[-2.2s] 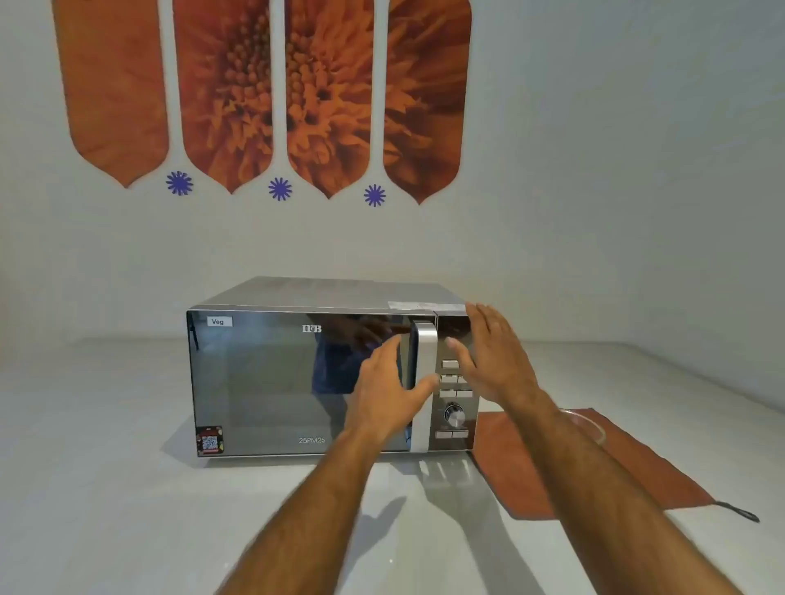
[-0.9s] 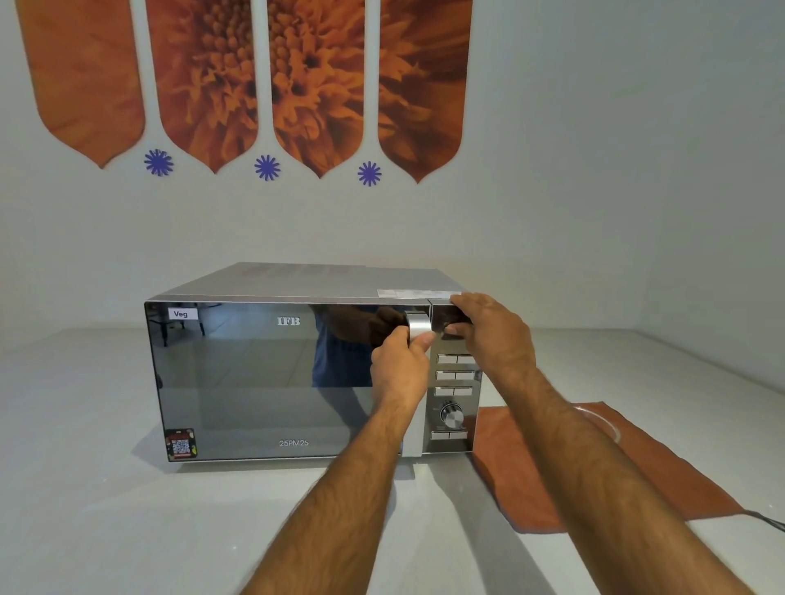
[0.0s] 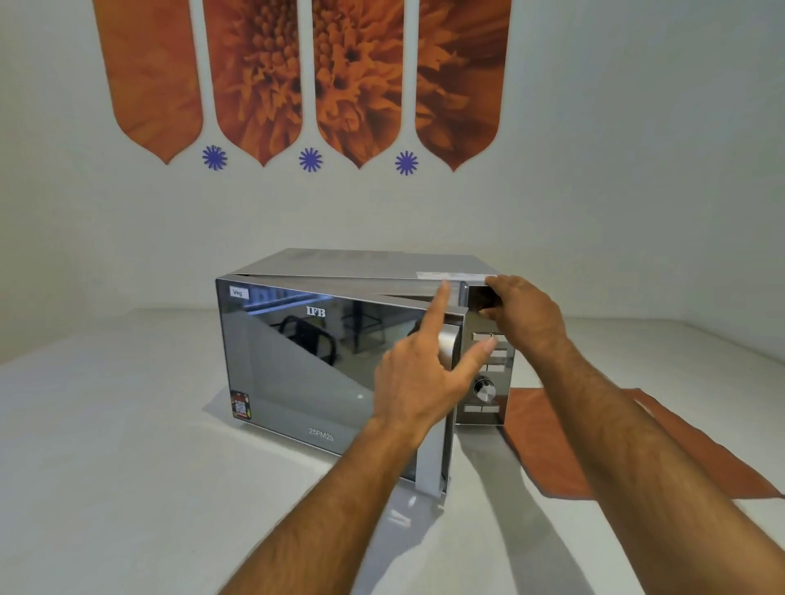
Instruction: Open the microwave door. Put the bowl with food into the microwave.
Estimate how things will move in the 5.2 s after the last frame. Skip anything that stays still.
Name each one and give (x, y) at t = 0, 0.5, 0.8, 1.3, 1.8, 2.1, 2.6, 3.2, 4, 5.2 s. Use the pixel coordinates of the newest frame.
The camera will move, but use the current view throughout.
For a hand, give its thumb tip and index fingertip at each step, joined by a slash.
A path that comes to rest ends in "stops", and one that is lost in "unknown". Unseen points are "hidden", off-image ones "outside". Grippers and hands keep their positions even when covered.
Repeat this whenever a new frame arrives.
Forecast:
mirrored microwave door: (329, 374) (295, 411) (242, 451) (146, 434) (140, 433) (140, 432) (157, 404) stops
glass bowl with yellow food: (621, 406) (621, 406) (621, 406) (621, 406) (621, 406) (621, 406) (621, 406) (621, 406) (615, 408) (392, 412)
left hand: (493, 337)/(445, 277) (402, 351)/(368, 370) (228, 375)/(202, 395) (163, 443)/(49, 338) (185, 421)/(105, 316) (216, 364)/(153, 305) (428, 342)/(400, 311) (600, 374)/(563, 362) (588, 376)/(593, 392) (357, 377)/(369, 378)
right hand: (484, 310)/(487, 283) (480, 320)/(487, 293) (472, 319)/(488, 290) (466, 318)/(489, 288) (466, 319)/(489, 286) (466, 315)/(496, 277) (570, 332)/(602, 318) (651, 381)/(670, 392) (644, 386)/(637, 397) (423, 389)/(432, 391)

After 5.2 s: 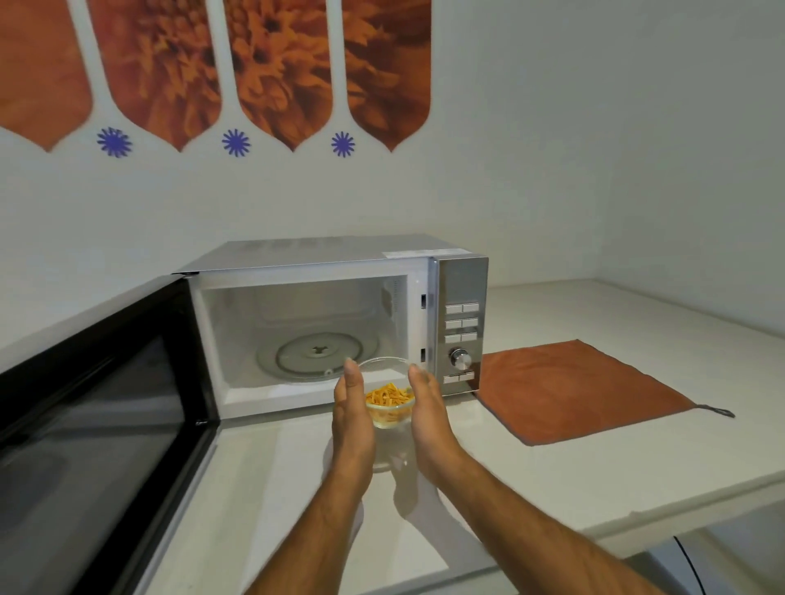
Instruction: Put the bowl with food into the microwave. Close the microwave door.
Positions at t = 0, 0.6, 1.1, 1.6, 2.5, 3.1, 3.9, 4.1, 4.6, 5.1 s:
mirrored microwave door: (98, 429) (98, 429) (98, 429) (98, 429) (98, 429) (98, 429) (123, 449) (124, 452) (181, 446) (273, 402)
glass bowl with yellow food: (388, 394) (328, 348) (320, 339) (317, 341) (314, 339) (314, 339) (314, 339) (314, 339) (314, 339) hidden
left hand: (349, 363)/(351, 364) (295, 320)/(309, 328) (287, 305)/(288, 323) (285, 303)/(288, 319) (318, 319)/(288, 319) (314, 344)/(277, 301) outside outside outside/(96, 378) (234, 270)/(288, 316)
right hand: (411, 366)/(415, 367) (348, 319)/(349, 329) (334, 302)/(329, 320) (330, 306)/(332, 317) (349, 321)/(362, 318) (310, 374)/(318, 335) outside outside outside (322, 356)/(361, 368)

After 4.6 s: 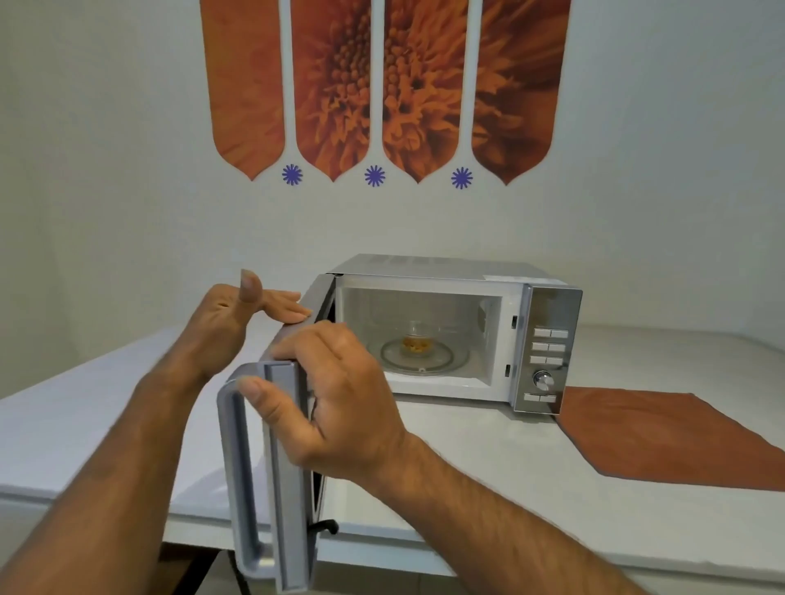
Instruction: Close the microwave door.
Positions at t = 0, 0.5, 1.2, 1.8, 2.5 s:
mirrored microwave door: (304, 405) (373, 388) (399, 360) stops
left hand: (248, 269)/(304, 324) (385, 273)/(409, 308) (471, 310)/(476, 292) (470, 312)/(475, 292) (473, 308)/(475, 283)
right hand: (252, 374)/(274, 358) (430, 334)/(454, 347) (508, 297)/(521, 310) (500, 320)/(518, 277) (503, 319)/(518, 274)

